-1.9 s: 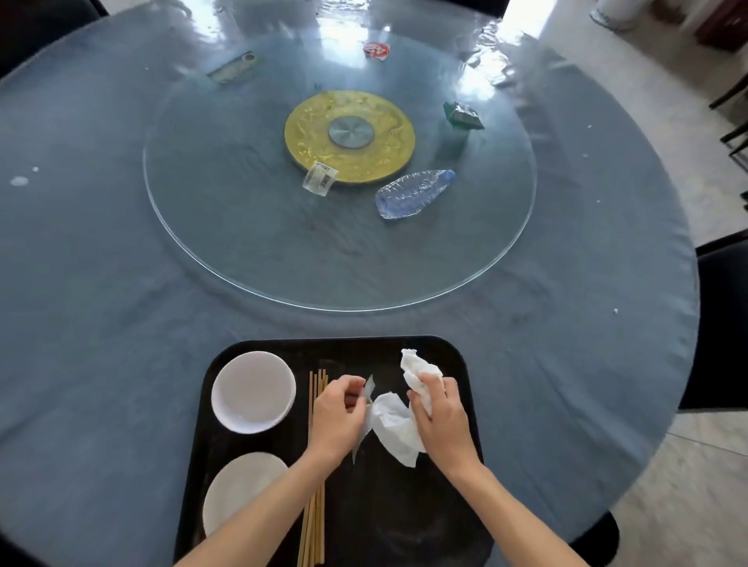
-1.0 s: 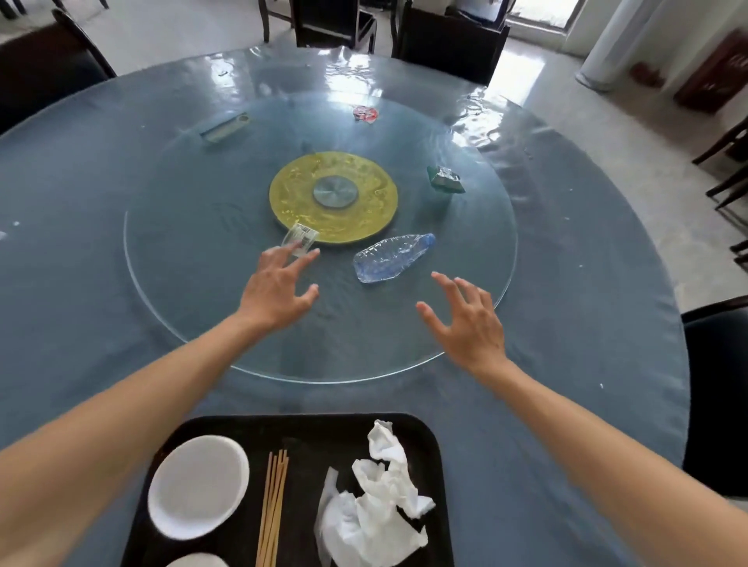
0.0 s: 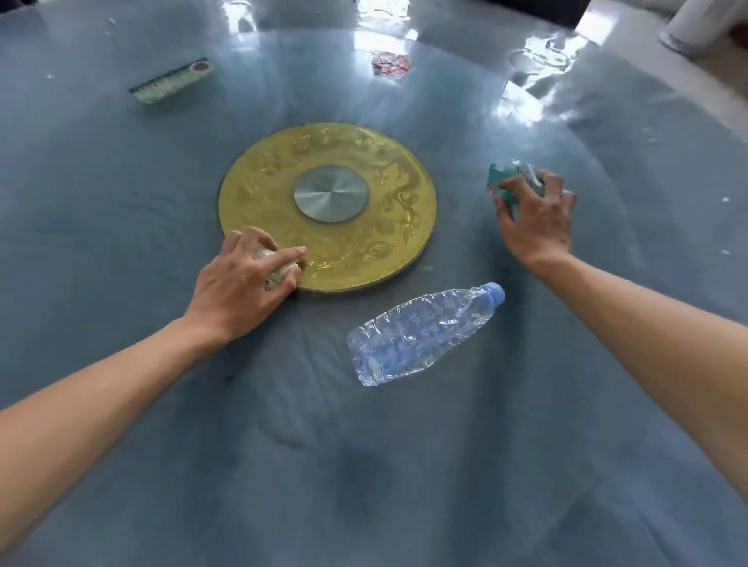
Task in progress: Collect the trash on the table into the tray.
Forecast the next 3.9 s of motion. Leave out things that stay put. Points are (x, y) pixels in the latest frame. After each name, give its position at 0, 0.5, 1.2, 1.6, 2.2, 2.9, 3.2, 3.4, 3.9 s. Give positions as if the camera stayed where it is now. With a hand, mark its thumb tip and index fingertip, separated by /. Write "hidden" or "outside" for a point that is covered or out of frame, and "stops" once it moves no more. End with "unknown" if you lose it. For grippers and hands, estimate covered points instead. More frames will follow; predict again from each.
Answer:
small clear packet with barcode: (276, 268) (206, 370) outside outside outside stops
teal plastic packet: (514, 184) (541, 270) outside outside outside stops
crushed clear bottle with blue cap: (421, 334) (421, 334) (421, 334) (421, 334) (421, 334) (419, 333) (418, 379) (407, 496) hidden
left hand: (295, 270)/(299, 251) (242, 379)/(253, 333) outside outside outside (393, 362)/(365, 310) (378, 401)/(353, 347) (351, 528)/(325, 440) outside
right hand: (503, 199)/(503, 190) (521, 307)/(518, 265) outside outside outside (494, 341)/(474, 281) (493, 375)/(481, 328) (497, 468)/(484, 412) outside

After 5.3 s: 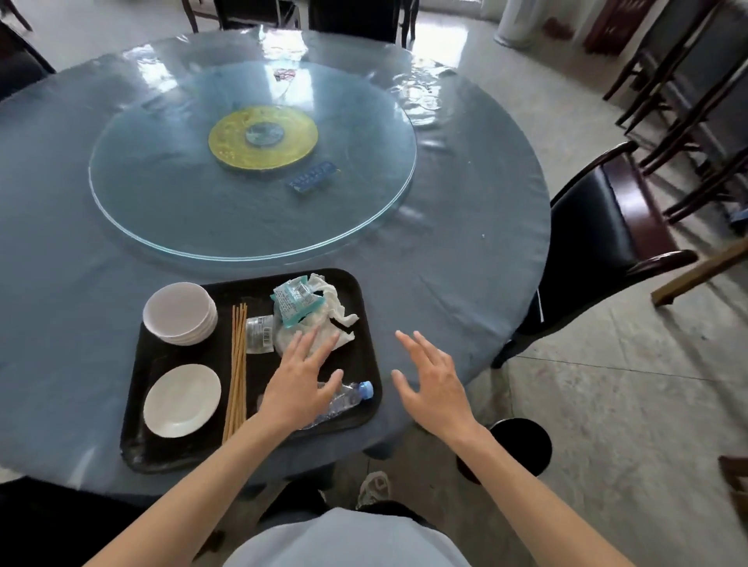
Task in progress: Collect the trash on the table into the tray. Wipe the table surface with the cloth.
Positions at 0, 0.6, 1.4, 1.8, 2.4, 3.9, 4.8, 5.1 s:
left hand: (342, 368)/(335, 326) (446, 446)/(469, 386) outside unknown
right hand: (395, 372)/(400, 331) (483, 498)/(544, 454) unknown

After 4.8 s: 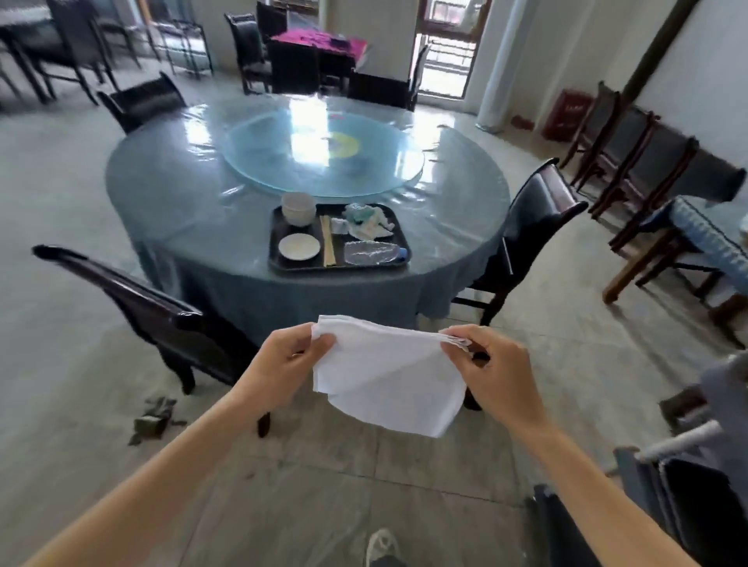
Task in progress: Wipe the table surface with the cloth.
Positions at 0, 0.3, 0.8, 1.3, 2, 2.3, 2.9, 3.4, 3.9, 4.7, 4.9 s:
white cloth: (389, 374) (270, 312) (95, 272) outside outside outside (10, 103) (19, 78) (37, 75) (151, 112) (148, 106)
left hand: (330, 337)/(341, 350) (207, 293)/(222, 297) (4, 277)/(22, 274) outside outside outside (12, 99)/(17, 97) (32, 92)/(55, 84) (61, 70)/(58, 74) (162, 102)/(171, 102) (154, 97)/(163, 96)
right hand: (445, 347)/(440, 338) (316, 279)/(307, 270) (136, 225)/(124, 218) outside outside outside (53, 101)/(38, 95) (51, 52)/(51, 56) (77, 64)/(73, 62) (190, 111)/(194, 110) (182, 109)/(187, 107)

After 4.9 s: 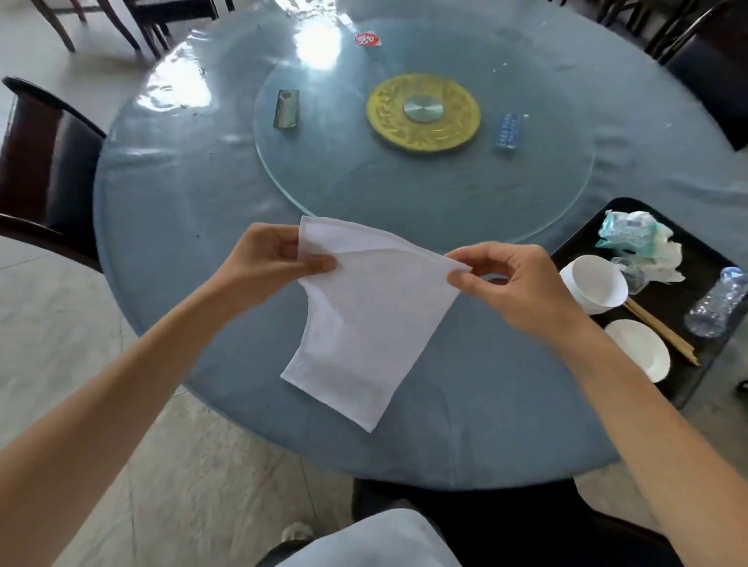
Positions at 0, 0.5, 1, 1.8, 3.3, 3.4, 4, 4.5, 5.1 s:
white cloth: (369, 313) (276, 471) (280, 505) (352, 379) (327, 372) (325, 373) (324, 366) (260, 314) (204, 252)
left hand: (329, 268)/(336, 249) (217, 401)/(186, 421) (254, 375)/(260, 373) (361, 356)/(351, 337) (319, 478)/(318, 462) (329, 459)/(323, 447) (352, 411)/(333, 375) (279, 351)/(270, 320) (219, 280)/(212, 250)
right hand: (451, 277)/(448, 260) (435, 476)/(424, 445) (417, 397)/(411, 387) (433, 309)/(433, 303) (443, 339)/(433, 339) (429, 341)/(419, 337) (360, 396)/(330, 364) (289, 344)/(268, 313) (231, 276)/(212, 246)

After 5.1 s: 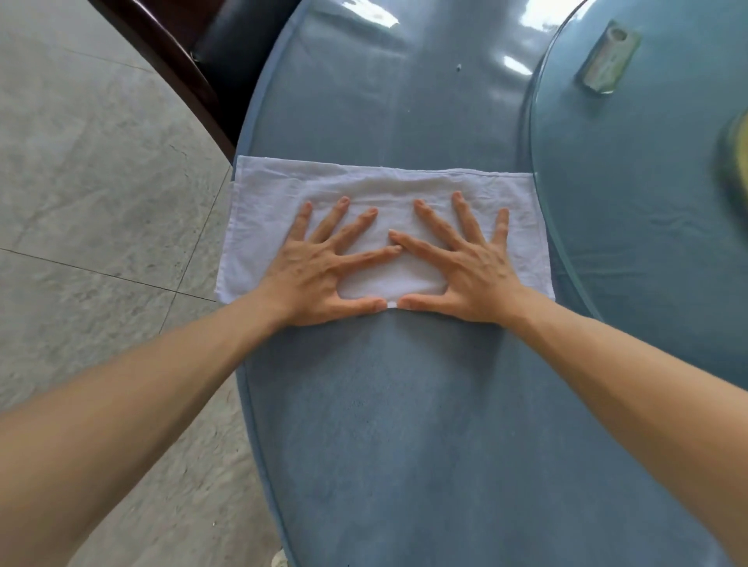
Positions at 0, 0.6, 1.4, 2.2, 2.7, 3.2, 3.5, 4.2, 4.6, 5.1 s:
white cloth: (386, 236) (390, 173) (394, 68) (412, 25) outside outside outside outside outside outside
left hand: (383, 299)/(397, 240) (378, 226)/(400, 170) (383, 114)/(410, 71) (394, 66)/(426, 24) outside outside outside outside outside outside
right hand: (401, 298)/(396, 229) (398, 229)/(402, 163) (399, 119)/(413, 66) (406, 70)/(428, 26) outside outside outside outside outside outside

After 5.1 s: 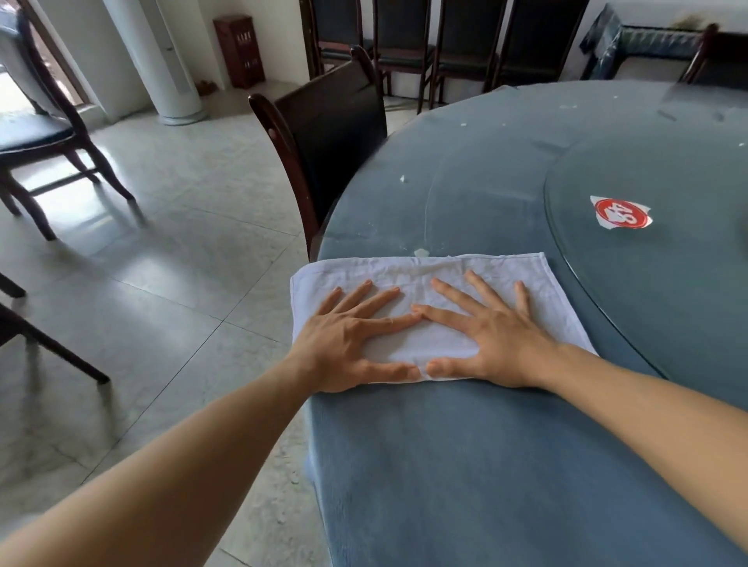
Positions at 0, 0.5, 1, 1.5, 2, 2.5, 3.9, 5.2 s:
white cloth: (435, 317) (410, 248) (413, 220) (428, 175) (445, 145) (449, 133) (492, 106) (564, 89)
left hand: (414, 367)/(421, 306) (389, 285)/(404, 241) (389, 249)/(407, 214) (402, 195)/(420, 171) (417, 161)/(438, 142) (423, 145)/(448, 129) (470, 105)/(501, 105) (544, 93)/(573, 92)
right hand: (429, 365)/(416, 303) (399, 282)/(405, 241) (398, 248)/(408, 215) (409, 188)/(424, 170) (423, 158)/(441, 140) (431, 146)/(454, 134) (478, 120)/(506, 110) (548, 91)/(575, 93)

